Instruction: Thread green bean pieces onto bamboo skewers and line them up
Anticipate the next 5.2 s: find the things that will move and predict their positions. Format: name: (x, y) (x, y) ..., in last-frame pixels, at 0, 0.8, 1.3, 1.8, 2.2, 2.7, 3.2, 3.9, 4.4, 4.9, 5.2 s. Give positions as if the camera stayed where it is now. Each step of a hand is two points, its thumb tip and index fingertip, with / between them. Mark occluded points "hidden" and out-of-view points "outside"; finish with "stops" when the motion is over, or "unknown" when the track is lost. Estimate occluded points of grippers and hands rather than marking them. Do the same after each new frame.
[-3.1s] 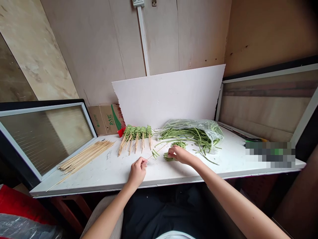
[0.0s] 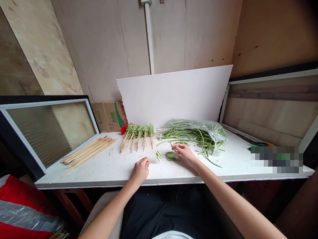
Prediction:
short green bean piece: (172, 146) (162, 153) (161, 153) (161, 153) (162, 154) (162, 154) (162, 154) (162, 154) (162, 154) (162, 156) (162, 157)
short green bean piece: hidden hidden (171, 157) (173, 155) (175, 146) (174, 147) stops
right hand: (173, 145)/(172, 149) (163, 153)/(163, 156) (170, 159)/(172, 159) (173, 156)/(174, 156) (175, 145)/(175, 151) (175, 146)/(174, 151) (174, 146)/(174, 151) (174, 146)/(175, 151) (174, 146)/(174, 151) (174, 149)/(176, 152) (174, 150)/(176, 153)

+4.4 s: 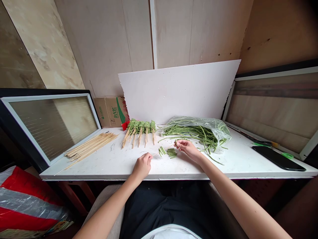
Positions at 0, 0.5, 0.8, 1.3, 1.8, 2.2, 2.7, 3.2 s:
short green bean piece: (176, 143) (176, 145) (176, 146) (175, 143) (173, 143) (168, 148) (165, 150) (165, 150)
right hand: (177, 143)/(177, 147) (177, 145)/(178, 149) (176, 146)/(178, 150) (176, 143)/(175, 147) (173, 143)/(172, 145) (168, 148)/(168, 150) (167, 151)/(167, 153) (166, 153)/(167, 156)

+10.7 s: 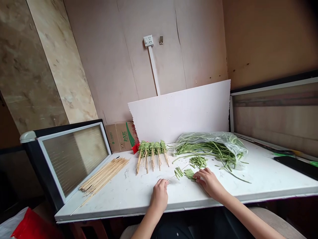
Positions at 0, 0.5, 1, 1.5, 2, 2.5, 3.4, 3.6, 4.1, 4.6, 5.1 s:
bamboo skewer with green bean pieces: (176, 175) (176, 175) (175, 176) (168, 173) (169, 174) (172, 176) (174, 179) (174, 179) (175, 180) stops
short green bean piece: (194, 177) (196, 176) (198, 175) (204, 169) (205, 169) (205, 170) (203, 173) (203, 173) (195, 168) (196, 173) (195, 172)
left hand: (165, 183)/(169, 187) (165, 184)/(169, 188) (166, 183)/(169, 186) (163, 182)/(162, 183) (163, 184)/(163, 185) (164, 185)/(165, 186) (164, 185)/(167, 188) stops
right hand: (197, 177)/(194, 179) (199, 174)/(195, 177) (196, 175)/(196, 175) (203, 169)/(203, 168) (204, 170)/(204, 168) (205, 170)/(205, 169) (204, 174)/(201, 173) (203, 174)/(201, 173) (197, 169)/(194, 170) (197, 173)/(194, 174) (197, 174)/(193, 173)

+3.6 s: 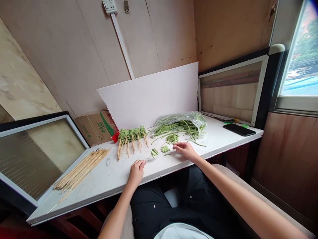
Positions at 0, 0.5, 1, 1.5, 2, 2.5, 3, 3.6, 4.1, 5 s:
short green bean piece: (174, 145) (168, 143) (168, 147) (168, 146) (168, 147) (168, 147) (167, 147) (167, 149) (168, 148) (160, 148)
right hand: (174, 146)/(173, 146) (169, 143)/(167, 145) (169, 147)/(167, 148) (168, 147)/(167, 148) (168, 147)/(167, 148) (169, 147)/(167, 148) (168, 147)/(167, 148) (167, 148)/(167, 150) (168, 148)/(168, 148) (161, 147)/(163, 150)

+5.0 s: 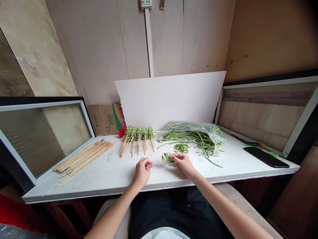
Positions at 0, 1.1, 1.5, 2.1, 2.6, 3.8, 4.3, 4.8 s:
short green bean piece: hidden (180, 150) (179, 151) (178, 152) (179, 152) (170, 156) (169, 158) (167, 153)
right hand: (170, 156)/(171, 159) (180, 150)/(179, 150) (180, 150)/(178, 154) (180, 150)/(179, 154) (180, 151)/(178, 154) (170, 155)/(170, 160) (172, 157)/(171, 160) (170, 166)/(168, 167)

